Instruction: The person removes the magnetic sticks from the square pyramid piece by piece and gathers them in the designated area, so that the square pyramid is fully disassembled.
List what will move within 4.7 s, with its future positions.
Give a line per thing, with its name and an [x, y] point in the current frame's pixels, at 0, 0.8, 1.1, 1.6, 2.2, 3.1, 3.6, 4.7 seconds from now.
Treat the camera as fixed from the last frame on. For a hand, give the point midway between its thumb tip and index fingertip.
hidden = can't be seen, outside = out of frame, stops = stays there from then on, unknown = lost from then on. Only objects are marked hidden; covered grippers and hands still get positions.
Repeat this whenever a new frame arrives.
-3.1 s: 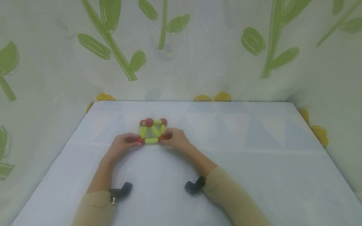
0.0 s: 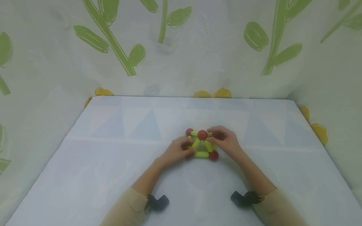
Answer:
square frame of magnetic sticks and balls: [201, 144] [202, 145] [202, 145] [200, 151] [202, 150] [205, 148] stops
red magnetic ball: [203, 135] [204, 135] [204, 135] [201, 139] [202, 140] [208, 130] [204, 134] [216, 126]
yellow-green magnetic stick: [209, 146] [210, 147] [210, 148] [210, 149] [213, 140] hidden hidden [216, 134]
yellow-green magnetic stick: [196, 144] [192, 148] [191, 151] [194, 160] [208, 162] [220, 157] stops
yellow-green magnetic stick: [195, 133] [195, 133] [195, 134] [192, 141] [193, 146] [193, 151] [193, 158] [194, 156]
yellow-green magnetic stick: [209, 134] hidden hidden hidden [197, 136] [200, 134] [195, 138] [195, 132]
left hand: [195, 148] [192, 151] [192, 155] [190, 143] [194, 149] [193, 157] [194, 139] [194, 135]
right hand: [206, 136] [201, 135] [202, 136] [199, 140] [199, 141] [206, 131] [200, 135] [212, 126]

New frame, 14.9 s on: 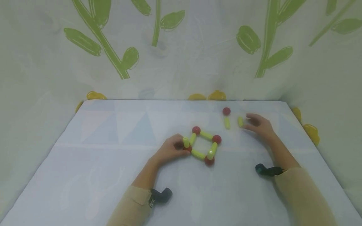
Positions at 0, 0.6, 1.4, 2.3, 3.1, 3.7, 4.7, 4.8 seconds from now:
yellow-green magnetic stick: [210, 154] [212, 148] [214, 146] [230, 133] [254, 123] stops
yellow-green magnetic stick: [186, 142] [186, 139] [188, 142] [188, 142] [191, 143] [191, 143] [193, 147] [194, 148]
left hand: [188, 150] [188, 148] [190, 150] [189, 148] [191, 150] [191, 151] [193, 156] [193, 156]
right hand: [245, 120] [229, 134] [209, 149] [227, 132] [253, 123] [252, 122] [225, 148] [222, 151]

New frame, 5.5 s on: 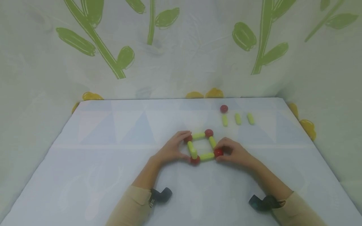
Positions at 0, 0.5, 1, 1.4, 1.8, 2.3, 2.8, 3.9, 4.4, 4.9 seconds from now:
yellow-green magnetic stick: [193, 153] [206, 157] [210, 154] [210, 154] [211, 150] [220, 136] [232, 128] [262, 118] stops
right hand: [214, 154] [219, 145] [213, 152] [206, 156] [206, 151] [216, 136] [230, 128] [259, 118] [265, 119] [246, 128]

